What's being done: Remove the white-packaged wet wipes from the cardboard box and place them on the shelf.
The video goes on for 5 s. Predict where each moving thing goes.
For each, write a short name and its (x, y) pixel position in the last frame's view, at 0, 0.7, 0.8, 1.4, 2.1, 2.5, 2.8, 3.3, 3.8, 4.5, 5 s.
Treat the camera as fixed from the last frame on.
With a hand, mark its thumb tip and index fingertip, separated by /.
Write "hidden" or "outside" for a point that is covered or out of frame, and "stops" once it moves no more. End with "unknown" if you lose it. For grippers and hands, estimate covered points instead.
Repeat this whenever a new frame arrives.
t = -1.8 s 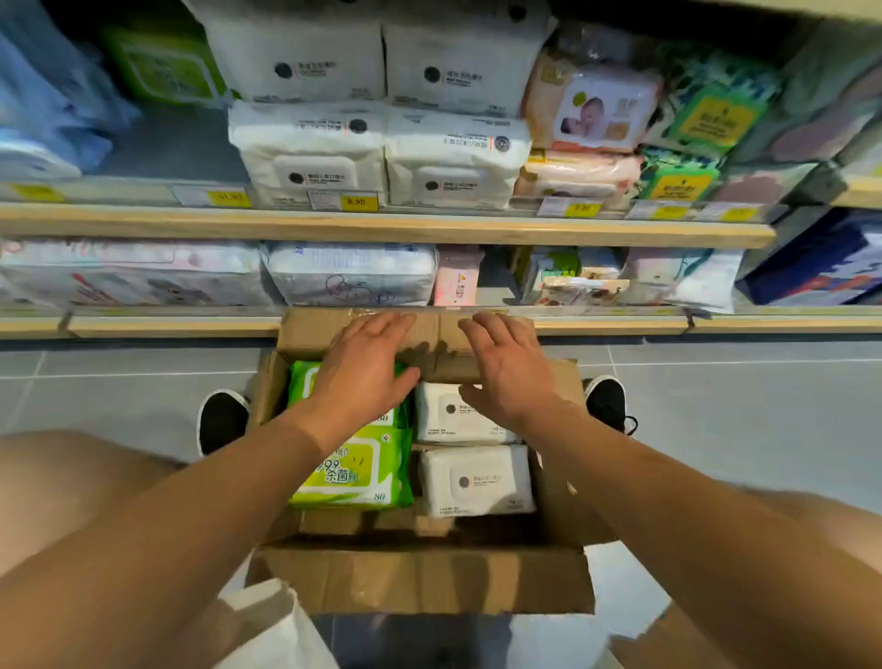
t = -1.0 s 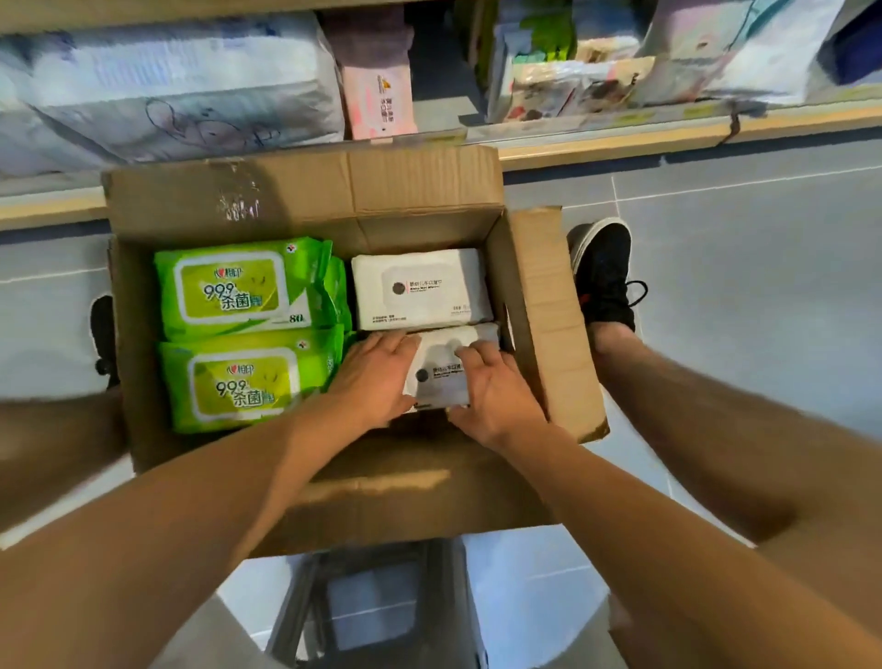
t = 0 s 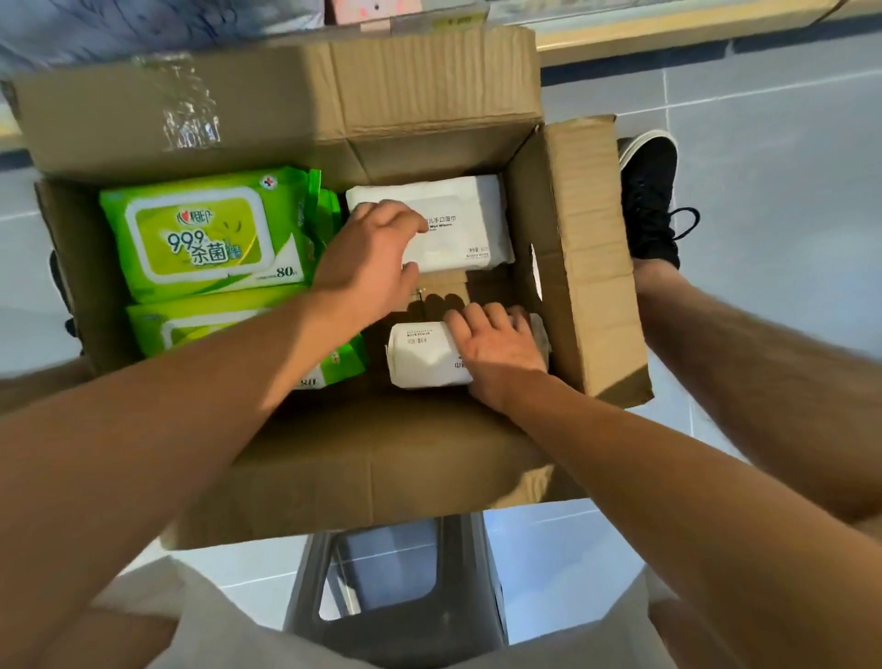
white wet wipes pack: (463, 352) (463, 347) (464, 344) (465, 353) (475, 357) (378, 66) hidden hidden hidden hidden hidden
white wet wipes pack: (430, 225) (440, 272) (438, 271) (432, 260) (161, 140) outside hidden hidden hidden hidden hidden
left hand: (410, 265)/(419, 225) (452, 270)/(426, 228) (451, 281)/(439, 225) (445, 308)/(438, 229) (225, 264)/(43, 11) unknown
right hand: (471, 386)/(447, 311) (487, 384)/(454, 314) (487, 379)/(453, 309) (469, 382)/(445, 304) (450, 409)/(458, 257) (315, 242)/outside unknown

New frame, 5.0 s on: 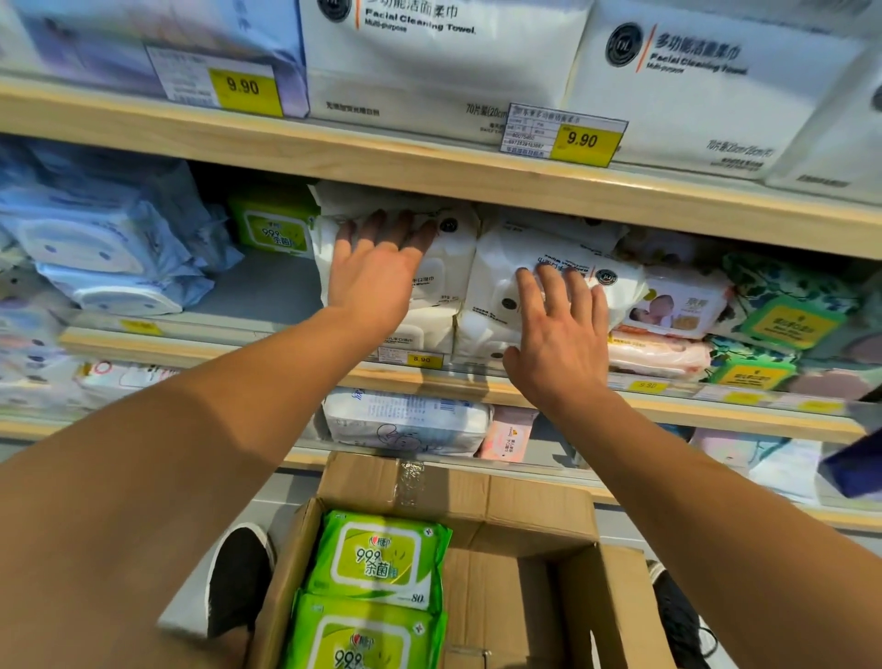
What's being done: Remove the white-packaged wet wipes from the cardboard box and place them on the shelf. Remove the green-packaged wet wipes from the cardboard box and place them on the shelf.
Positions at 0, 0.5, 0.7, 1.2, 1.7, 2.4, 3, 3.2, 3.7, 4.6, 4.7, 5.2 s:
green wet wipes pack: (365, 640) (365, 640) (365, 640) (365, 640) (361, 657) outside (521, 667) (536, 666) (532, 647) (415, 498) (372, 465) (224, 279)
green wet wipes pack: (378, 557) (378, 557) (378, 557) (378, 557) (378, 557) (378, 557) (381, 558) (378, 571) (367, 599) (130, 557) (62, 547) outside
left hand: (386, 275)/(416, 238) (412, 402)/(408, 329) (386, 528)/(382, 453) outside/(348, 582) outside/(336, 586) outside/(294, 667) (408, 584)/(403, 521) (403, 615)/(397, 531) (381, 668)/(389, 558) (171, 614)/(134, 483) (113, 597)/(74, 471) (52, 437)/outside
right hand: (515, 340)/(527, 262) (468, 458)/(483, 374) (432, 568)/(444, 482) outside/(409, 611) outside/(402, 621) outside/(347, 636) outside/(508, 613) outside/(536, 622) outside/(544, 604) (376, 557)/(433, 460) (331, 521)/(383, 426) (199, 326)/(206, 234)

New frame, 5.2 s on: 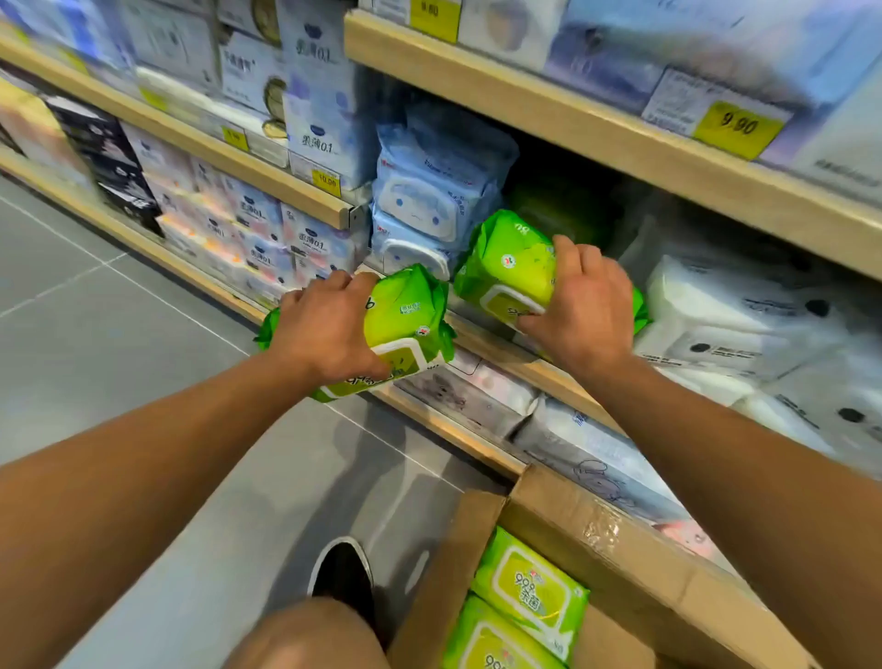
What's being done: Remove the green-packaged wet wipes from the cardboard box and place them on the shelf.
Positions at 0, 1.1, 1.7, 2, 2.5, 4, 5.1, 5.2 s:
green wet wipes pack: (544, 280) (562, 290) (532, 297) stops
green wet wipes pack: (361, 331) (462, 270) (572, 231) (575, 232) (577, 222) stops
green wet wipes pack: (499, 648) (499, 648) (499, 648) (499, 648) (499, 648) outside outside outside
left hand: (396, 373)/(374, 281) (469, 323)/(497, 225) (573, 257)/(626, 188) (580, 269)/(616, 194) (586, 398)/(596, 328) outside/(534, 658) (519, 602)/(544, 557) (519, 624)/(536, 563)
right hand: (520, 318)/(564, 239) (577, 354)/(593, 292) (651, 368)/(696, 298) (650, 365)/(695, 297) (629, 466)/(674, 396) outside outside outside

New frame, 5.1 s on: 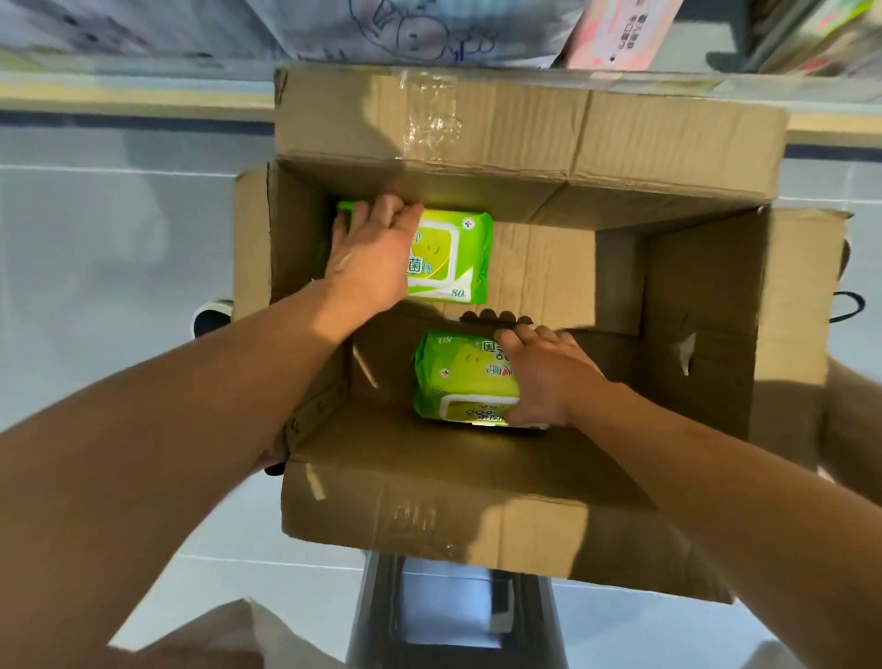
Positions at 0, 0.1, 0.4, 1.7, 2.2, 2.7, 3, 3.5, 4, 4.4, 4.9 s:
green wet wipes pack: (489, 379) (494, 372) (514, 371) (267, 148) hidden hidden hidden hidden hidden outside hidden
green wet wipes pack: (413, 254) (412, 263) (407, 293) outside outside outside outside outside outside outside hidden
left hand: (397, 273)/(413, 204) (407, 294)/(408, 218) (430, 338)/(427, 249) unknown
right hand: (504, 416)/(496, 334) (504, 412)/(500, 327) (528, 410)/(522, 323) (248, 379)/outside unknown

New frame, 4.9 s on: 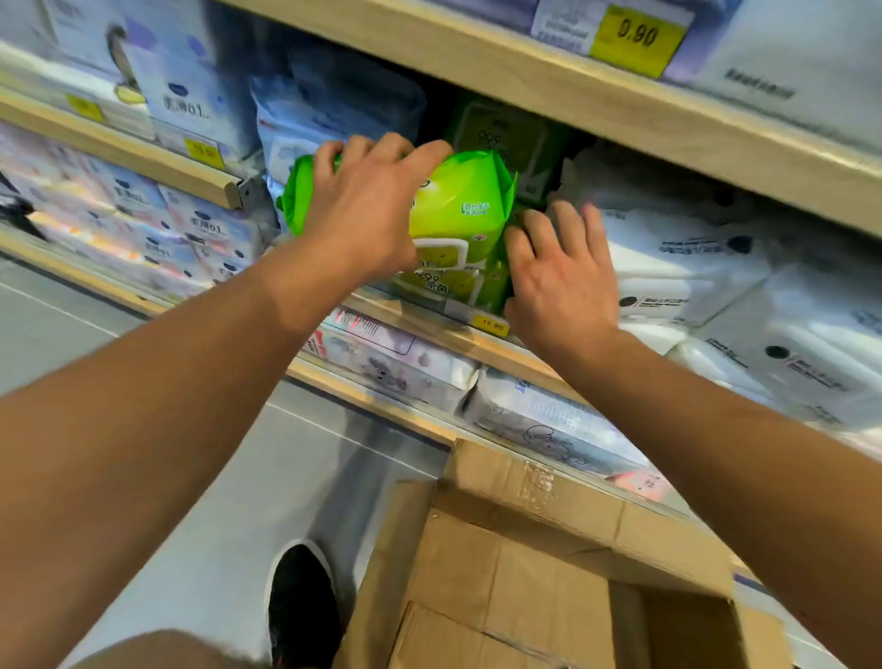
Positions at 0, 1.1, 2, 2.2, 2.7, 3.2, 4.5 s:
green wet wipes pack: (462, 283) (462, 283) (462, 283) (462, 283) (462, 283) (462, 283) (439, 271)
green wet wipes pack: (407, 210) (476, 201) (459, 193) (465, 197) (469, 194) (462, 191) (460, 185)
left hand: (412, 261)/(440, 150) (479, 221)/(496, 148) (437, 218)/(445, 142) (442, 219)/(444, 146) (436, 243)/(446, 152) (417, 275)/(412, 200) (433, 323)/(457, 258)
right hand: (528, 285)/(524, 234) (533, 250)/(560, 188) (502, 249)/(511, 163) (527, 257)/(539, 168) (504, 266)/(517, 177) (500, 248)/(508, 176) (478, 197)/(466, 150)

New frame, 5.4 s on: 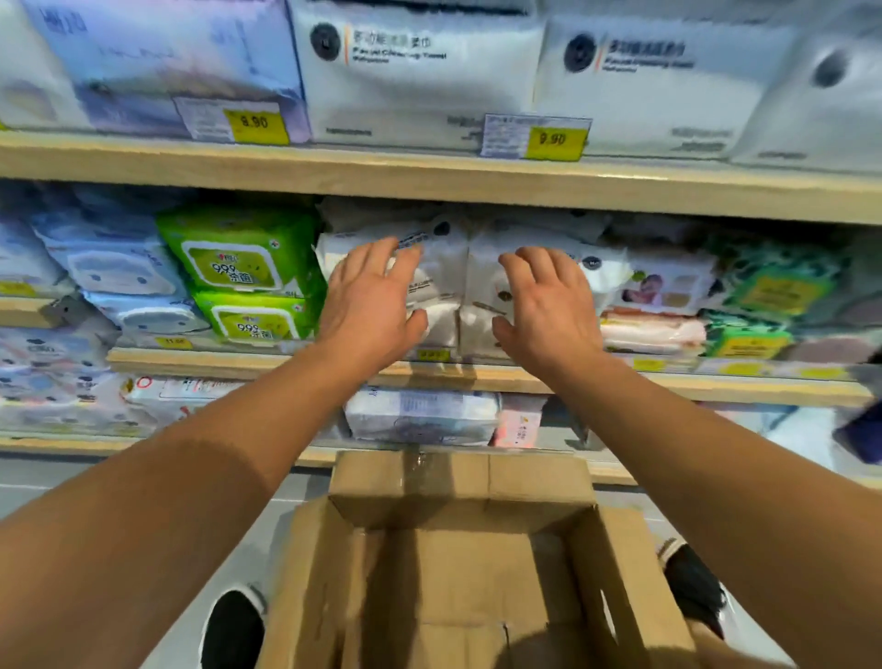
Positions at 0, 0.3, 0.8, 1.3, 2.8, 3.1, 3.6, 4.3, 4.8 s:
left hand: (422, 308)/(413, 243) (442, 301)/(420, 258) (400, 290)/(425, 230) (432, 283)/(417, 245) (405, 336)/(395, 269) (420, 383)/(407, 324) (422, 371)/(405, 318) (501, 287)/(509, 229) (399, 290)/(375, 243)
right hand: (498, 315)/(507, 259) (501, 313)/(521, 248) (528, 303)/(517, 241) (488, 295)/(509, 235) (511, 336)/(540, 264) (505, 398)/(524, 330) (499, 392)/(515, 325) (557, 288)/(570, 236) (495, 298)/(508, 248)

